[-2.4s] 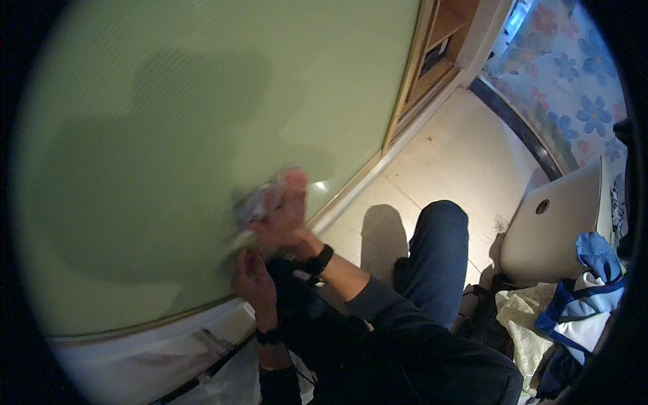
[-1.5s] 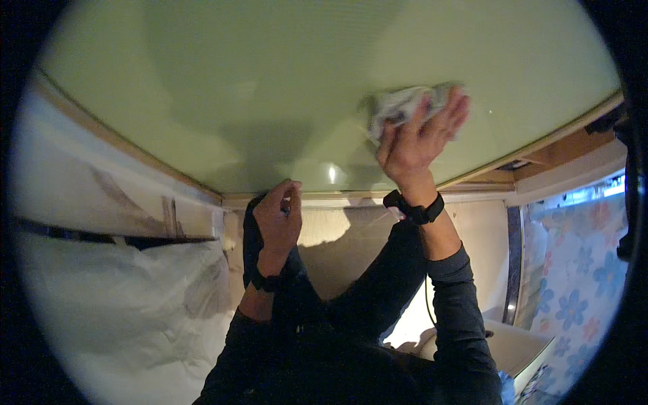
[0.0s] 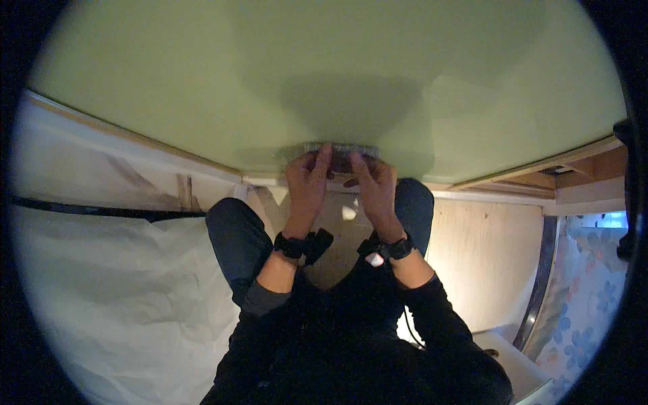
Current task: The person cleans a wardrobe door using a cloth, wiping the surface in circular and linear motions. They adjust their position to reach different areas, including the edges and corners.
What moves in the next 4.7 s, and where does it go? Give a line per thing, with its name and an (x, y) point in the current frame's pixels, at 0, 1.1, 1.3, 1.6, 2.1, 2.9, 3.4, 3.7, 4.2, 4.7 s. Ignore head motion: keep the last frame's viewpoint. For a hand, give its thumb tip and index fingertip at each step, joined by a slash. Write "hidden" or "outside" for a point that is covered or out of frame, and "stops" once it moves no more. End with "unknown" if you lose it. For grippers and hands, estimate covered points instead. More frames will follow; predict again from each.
gray cleaning cloth: (341, 155) (326, 177) (296, 166) (318, 170) (317, 176) (351, 176) (318, 145) (280, 155) (262, 130) (241, 132)
left hand: (329, 149)/(334, 162) (323, 171)/(323, 171) (288, 165)/(293, 163) (298, 162)/(301, 164) (307, 168)/(307, 169) (347, 170)/(339, 179) (295, 143)/(298, 151) (267, 152)/(268, 157) (243, 128)/(246, 130) (224, 136)/(226, 138)
right hand: (354, 154)/(345, 160) (337, 171)/(338, 178) (302, 166)/(303, 171) (318, 163)/(315, 167) (320, 169)/(322, 174) (358, 171)/(358, 175) (323, 142)/(319, 160) (290, 157)/(290, 161) (272, 130)/(275, 138) (250, 135)/(251, 148)

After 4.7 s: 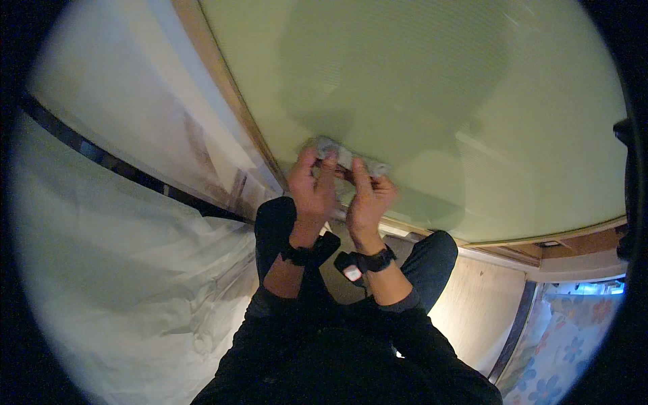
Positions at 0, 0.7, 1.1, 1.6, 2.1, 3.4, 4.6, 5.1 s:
gray cleaning cloth: (346, 159) (289, 153) (288, 173) (296, 196) (354, 215) (331, 199) (283, 122) (290, 182)
left hand: (331, 157)/(327, 158) (277, 153)/(276, 150) (280, 174)/(276, 171) (286, 187)/(281, 181) (351, 214)/(346, 213) (323, 193)/(318, 191) (266, 130)/(258, 132) (284, 186)/(278, 183)
right hand: (353, 165)/(347, 176) (291, 160)/(290, 162) (286, 180)/(290, 180) (293, 200)/(293, 188) (359, 211)/(356, 210) (336, 193)/(334, 196) (275, 138)/(278, 149) (294, 180)/(293, 179)

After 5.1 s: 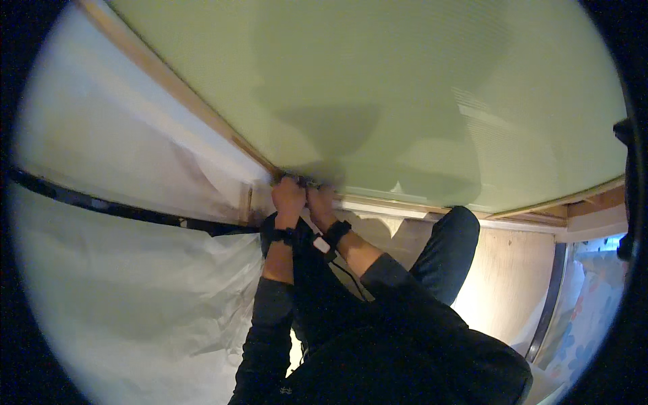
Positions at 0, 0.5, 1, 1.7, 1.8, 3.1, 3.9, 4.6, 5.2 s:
gray cleaning cloth: (304, 183) (359, 198) (436, 211) (435, 221) (420, 219) (402, 214) (295, 202) (428, 223) (459, 227)
left hand: (299, 188)/(292, 186) (353, 200)/(345, 196) (424, 217)/(424, 210) (389, 234)/(391, 225) (388, 233)/(390, 223) (283, 187)/(282, 183) (262, 197)/(260, 193) (354, 218)/(355, 211) (353, 221)/(357, 210)
right hand: (307, 181)/(306, 180) (366, 197)/(364, 195) (439, 210)/(438, 215) (430, 214)/(436, 214) (417, 212)/(425, 212) (389, 207)/(399, 204) (288, 204)/(286, 197) (438, 207)/(437, 206) (448, 221)/(456, 223)

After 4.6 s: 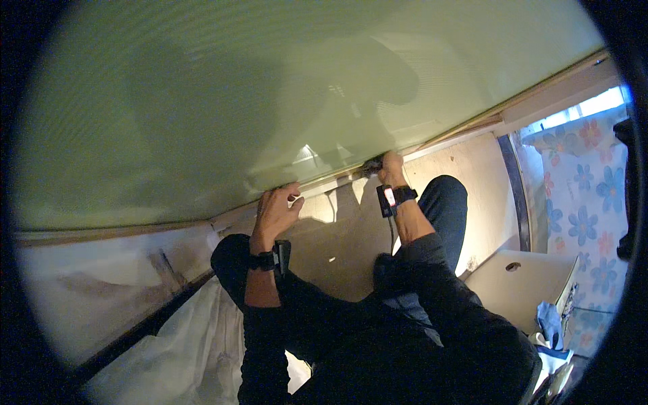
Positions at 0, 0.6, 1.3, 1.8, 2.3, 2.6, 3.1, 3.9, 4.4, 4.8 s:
gray cleaning cloth: (377, 164) (411, 155) (394, 159) (407, 154) (370, 165) (382, 165) (386, 168) (410, 159) (397, 169) (374, 173)
left hand: (301, 197)/(298, 189) (304, 201)/(301, 187) (312, 198)/(310, 185) (306, 207)/(304, 192) (315, 201)/(311, 187) (318, 200)/(314, 186) (325, 198)/(319, 185) (325, 201)/(321, 187) stops
right hand: (381, 143)/(378, 143) (398, 153)/(405, 152) (397, 161)/(401, 161) (406, 148)/(399, 153) (384, 163)/(374, 164) (392, 163)/(387, 171) (396, 156)/(388, 154) (387, 155)/(400, 154) (385, 153)/(385, 156) (360, 172)/(372, 164)

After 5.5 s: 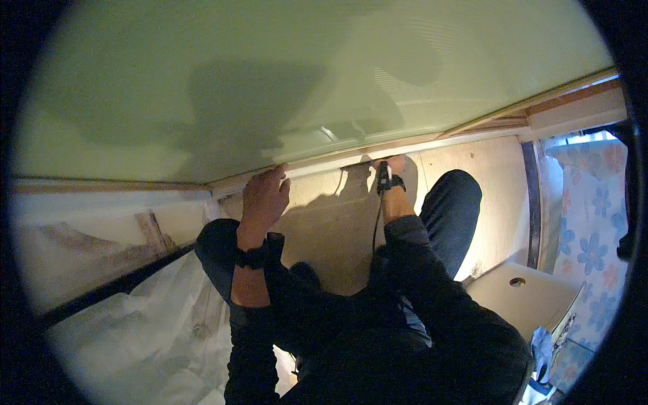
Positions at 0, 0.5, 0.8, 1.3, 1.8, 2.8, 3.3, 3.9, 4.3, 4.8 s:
gray cleaning cloth: (389, 160) (350, 165) (343, 165) (235, 189) (260, 188) (279, 187) (394, 147) (381, 140) (418, 135) (519, 86)
left hand: (283, 180)/(280, 167) (251, 176)/(251, 168) (221, 178)/(221, 172) (182, 203)/(179, 198) (193, 193)/(192, 188) (198, 187)/(195, 179) (218, 162)/(221, 158) (279, 164)/(286, 158) (319, 177)/(326, 171) (331, 174)/(339, 168)
right hand: (375, 156)/(388, 149) (340, 168)/(353, 162) (333, 166)/(342, 165) (226, 199)/(233, 188) (262, 174)/(257, 175) (269, 198)/(274, 192) (389, 140)/(382, 140) (374, 135)/(365, 143) (403, 131)/(406, 131) (501, 84)/(519, 87)

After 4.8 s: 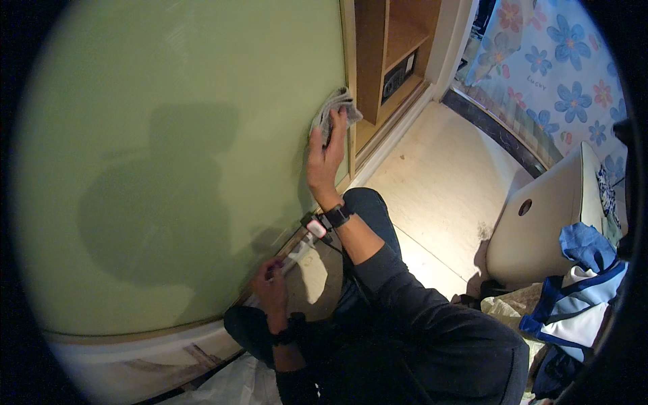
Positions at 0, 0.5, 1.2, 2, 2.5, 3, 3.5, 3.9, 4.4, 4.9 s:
gray cleaning cloth: (335, 111) (346, 163) (301, 226) (293, 217) (289, 206) (333, 136) (296, 98) (337, 147) (292, 174) (242, 199)
left hand: (274, 267)/(277, 260) (280, 269)/(282, 263) (259, 275)/(261, 269) (240, 282)/(241, 277) (240, 287)/(241, 282) (258, 263)/(258, 258) (259, 241)/(258, 237) (281, 237)/(278, 234) (273, 241)/(274, 239) (256, 257)/(253, 250)
right hand: (318, 129)/(339, 109) (335, 166)/(345, 156) (295, 224)/(281, 222) (279, 229)/(293, 212) (277, 219)/(291, 198) (316, 151)/(329, 130) (281, 135)/(289, 101) (322, 152)/(337, 132) (285, 197)/(279, 178) (250, 223)/(234, 213)

